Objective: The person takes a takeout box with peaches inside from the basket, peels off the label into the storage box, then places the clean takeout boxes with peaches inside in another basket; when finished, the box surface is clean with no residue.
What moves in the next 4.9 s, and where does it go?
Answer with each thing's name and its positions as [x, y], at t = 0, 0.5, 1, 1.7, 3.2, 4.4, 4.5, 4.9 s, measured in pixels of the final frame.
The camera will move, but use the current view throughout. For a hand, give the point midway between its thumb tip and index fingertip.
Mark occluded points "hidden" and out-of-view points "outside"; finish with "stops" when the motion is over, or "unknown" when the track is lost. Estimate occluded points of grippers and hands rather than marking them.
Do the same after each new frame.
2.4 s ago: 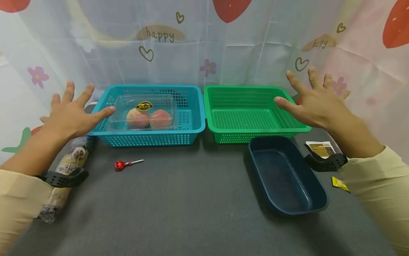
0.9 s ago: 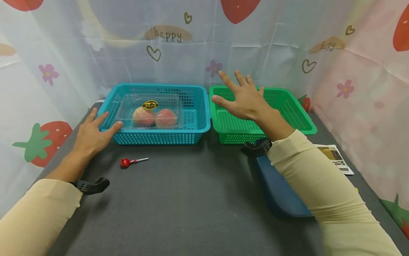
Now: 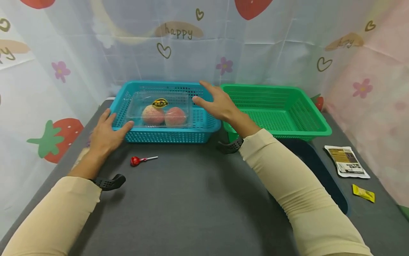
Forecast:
clear plastic takeout box with two peaches: [159, 110] [159, 110] [159, 110] [159, 109] [174, 98] [196, 131] [200, 134] [207, 151]
round black and gold label: [160, 103] [160, 103] [160, 103] [160, 103] [179, 86] [199, 117] [203, 122] [210, 138]
right hand: [195, 92] [187, 97] [181, 103] [177, 108] [203, 96] [233, 126] [236, 131] [243, 147]

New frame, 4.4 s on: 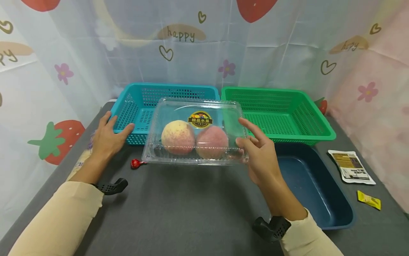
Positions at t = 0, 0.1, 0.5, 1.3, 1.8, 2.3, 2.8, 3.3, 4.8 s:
clear plastic takeout box with two peaches: [197, 133] [200, 137] [208, 154] [216, 165] [218, 173] stops
round black and gold label: [200, 119] [203, 124] [211, 141] [219, 153] [218, 160] stops
right hand: [235, 129] [237, 134] [244, 150] [248, 163] [248, 167] [249, 167] stops

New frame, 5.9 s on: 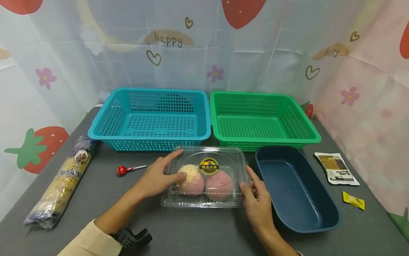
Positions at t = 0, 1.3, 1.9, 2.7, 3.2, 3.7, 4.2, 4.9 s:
round black and gold label: [209, 166] [209, 166] [209, 166] [209, 166] [209, 166] [210, 165] [216, 157] [247, 157]
right hand: [239, 170] [242, 143] [218, 146] [209, 154] [207, 158] [209, 155] [215, 147] [242, 146]

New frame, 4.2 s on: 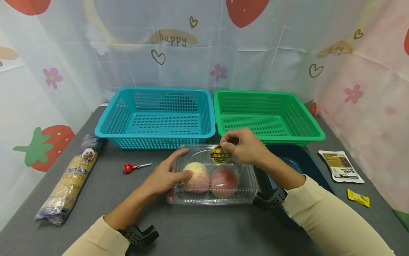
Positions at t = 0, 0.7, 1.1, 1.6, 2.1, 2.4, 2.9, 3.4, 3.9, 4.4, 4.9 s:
round black and gold label: [220, 155] [251, 156] [267, 161] [279, 173] [283, 179] stops
right hand: [219, 146] [246, 145] [259, 151] [270, 162] [275, 168] [274, 169] [271, 169] [271, 157] [279, 140] [293, 126] [299, 124]

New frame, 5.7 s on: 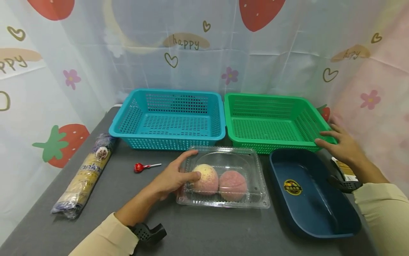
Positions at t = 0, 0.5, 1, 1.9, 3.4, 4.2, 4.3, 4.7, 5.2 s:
clear plastic takeout box with two peaches: [224, 177] [224, 177] [224, 177] [223, 173] [274, 114] [287, 115] [288, 116] [290, 121] [276, 123]
left hand: [197, 160] [195, 163] [195, 163] [189, 156] [241, 95] [258, 102] [259, 103] [258, 107] [248, 113]

